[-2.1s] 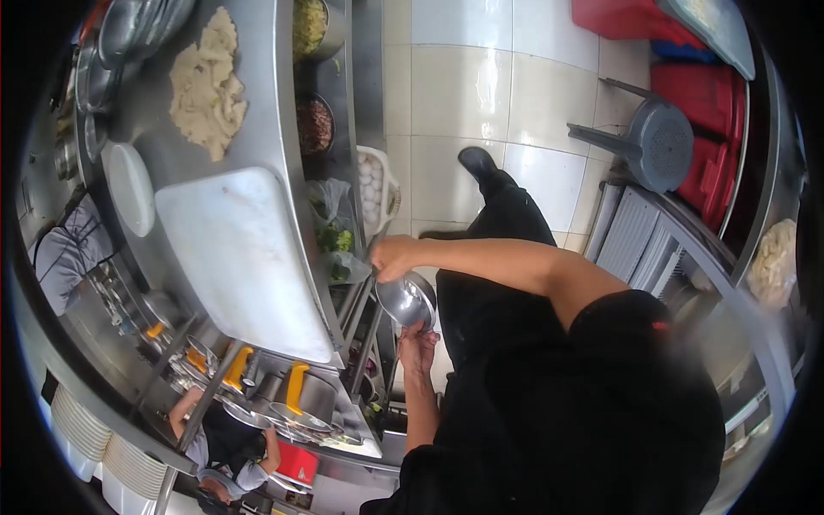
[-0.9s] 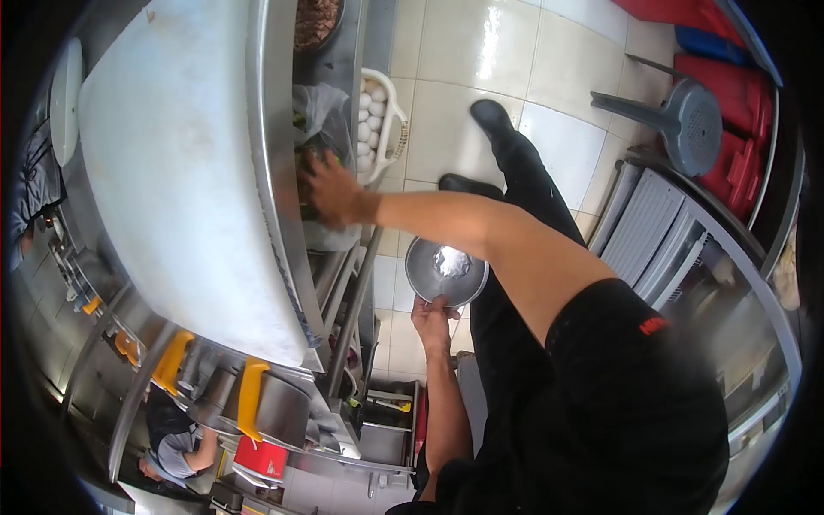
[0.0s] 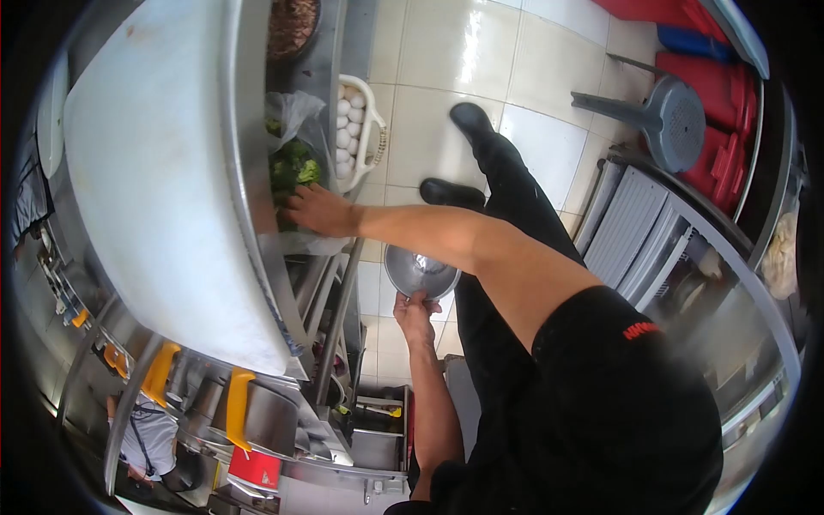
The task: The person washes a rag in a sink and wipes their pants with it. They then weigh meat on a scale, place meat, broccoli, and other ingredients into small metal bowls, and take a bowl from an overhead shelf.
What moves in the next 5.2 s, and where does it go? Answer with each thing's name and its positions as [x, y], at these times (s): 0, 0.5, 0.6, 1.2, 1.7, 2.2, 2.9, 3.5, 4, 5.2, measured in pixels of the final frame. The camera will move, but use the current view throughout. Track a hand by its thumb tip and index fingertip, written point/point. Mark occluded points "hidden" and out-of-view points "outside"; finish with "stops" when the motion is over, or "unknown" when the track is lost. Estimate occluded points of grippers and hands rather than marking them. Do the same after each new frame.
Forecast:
small steel bowl: [421, 268] [429, 227] [435, 230] [431, 220] [424, 236] [409, 228] [416, 217] [412, 235] [419, 208] [403, 220]
broccoli florets: hidden hidden hidden hidden [296, 207] [318, 191] [418, 205] [407, 231] hidden [397, 209]
handful of broccoli florets: hidden hidden hidden hidden hidden hidden hidden hidden [250, 182] [324, 194]
left hand: [422, 288]/[419, 282] [424, 265]/[422, 260] [426, 258]/[427, 258] [416, 258]/[417, 258] [421, 267]/[418, 259] [408, 255]/[405, 248] [404, 242]/[398, 233] [409, 253]/[404, 244] [405, 240]/[400, 236] [398, 243]/[392, 233]
right hand: [300, 217]/[286, 212] [320, 233]/[317, 229] [320, 252]/[317, 250] [303, 226]/[296, 222] [307, 224]/[298, 214] [299, 180]/[297, 172] [349, 211]/[336, 196] [289, 180]/[266, 172] [266, 185]/[254, 181] [324, 201]/[317, 186]

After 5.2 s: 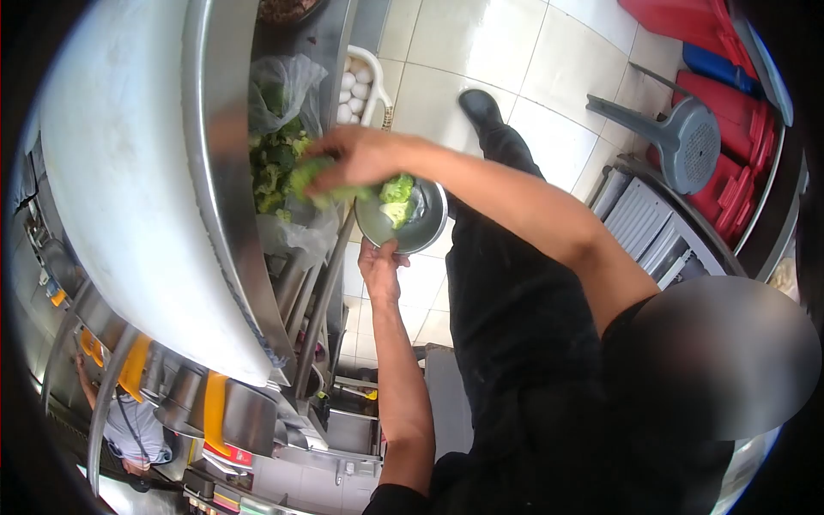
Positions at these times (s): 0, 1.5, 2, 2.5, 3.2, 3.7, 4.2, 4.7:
small steel bowl: [402, 212] [424, 243] [430, 263] [81, 253] hidden hidden [40, 226] [40, 226]
broccoli florets: [397, 200] [434, 227] [454, 252] [61, 254] hidden hidden [37, 237] [37, 237]
handful of broccoli florets: [318, 182] [415, 260] [409, 314] [74, 292] hidden hidden hidden hidden
left hand: [394, 238]/[389, 225] [401, 270]/[403, 257] [376, 323]/[371, 297] [103, 345]/[111, 335] unknown
right hand: [317, 190]/[310, 170] [362, 135]/[352, 126] [610, 189]/[613, 186] [609, 60]/[607, 60] [654, 34]/[657, 54] unknown

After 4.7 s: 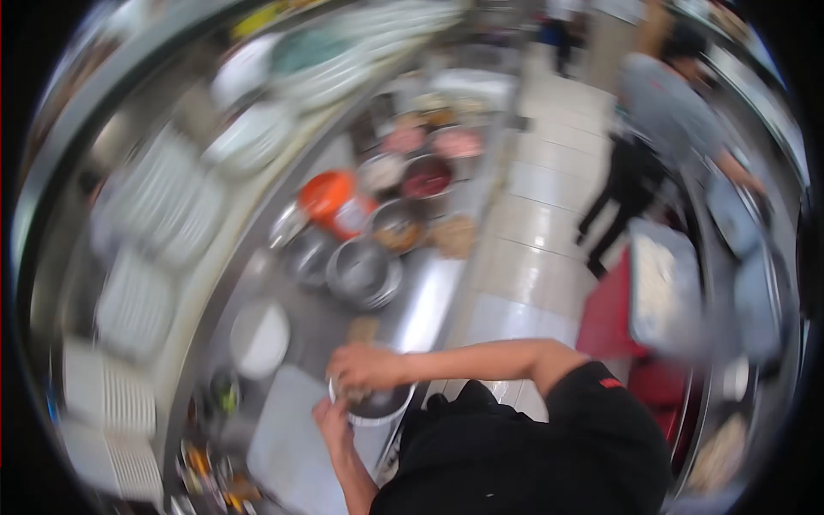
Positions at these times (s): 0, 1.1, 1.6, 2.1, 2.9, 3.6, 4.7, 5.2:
steel mixing bowl: [373, 390] [303, 510] outside hidden hidden hidden hidden outside
beige rag: [359, 360] [355, 362] [336, 380] stops
left hand: [346, 396]/[347, 388] [328, 505]/[328, 505] outside outside outside outside outside outside
right hand: [359, 382]/[347, 379] [369, 360]/[368, 344] [296, 477]/[292, 471] outside outside outside outside outside

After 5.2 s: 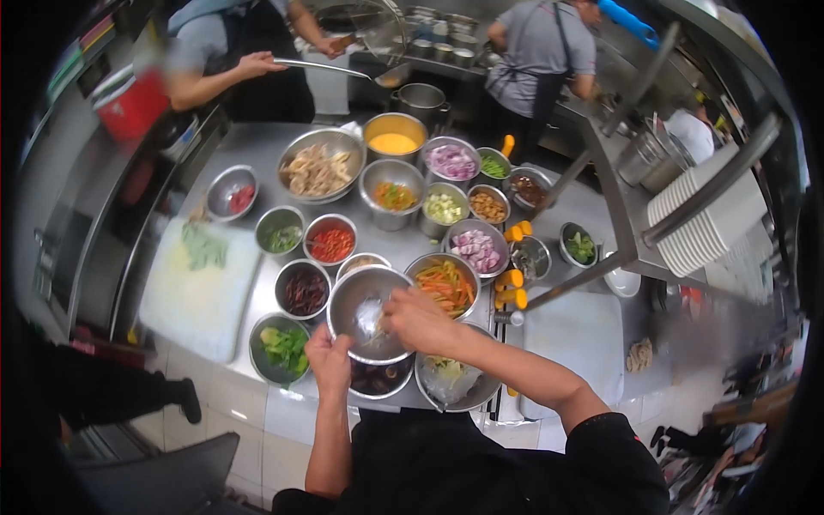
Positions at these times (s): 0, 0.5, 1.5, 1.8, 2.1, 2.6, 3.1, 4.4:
steel mixing bowl: [373, 314] [379, 313] [387, 308] [380, 306] [383, 284] [395, 305] [368, 313] [565, 304]
pinch of pale ginger slices: [384, 322] [388, 317] [395, 314] [389, 313] [391, 293] [403, 312] [378, 318] [550, 307]
left hand: [349, 334]/[348, 324] [350, 331]/[350, 324] [358, 323]/[360, 319] [355, 322]/[355, 308] [363, 301]/[362, 292] [369, 321]/[370, 306] [347, 331]/[345, 320] [563, 342]/[560, 341]
right hand: [397, 325]/[387, 317] [448, 200]/[444, 192] [429, 205]/[430, 198] [435, 202]/[431, 196] [423, 215]/[419, 212] [489, 213]/[491, 204] [492, 200]/[493, 195] [646, 356]/[652, 351]

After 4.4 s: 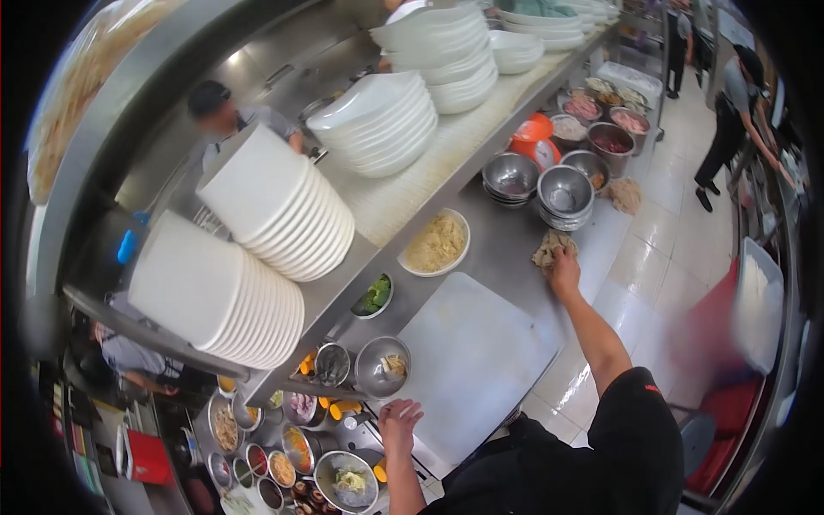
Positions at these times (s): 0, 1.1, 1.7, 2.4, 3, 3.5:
large steel bowl for meat: [224, 424] [224, 424] [226, 417] [210, 477] outside [374, 412]
small white dish: hidden hidden hidden [320, 109] [451, 254] [497, 380]
left hand: [402, 402]/[403, 400] [239, 447]/[244, 443] [225, 425]/[229, 421] [218, 441]/[216, 434] [448, 489]/[442, 472] [344, 455]/[342, 452]
right hand: [553, 262]/[554, 249] [555, 312]/[566, 318] [414, 241]/[431, 199] [319, 103]/[339, 92] [447, 243]/[531, 237] [482, 412]/[496, 403]

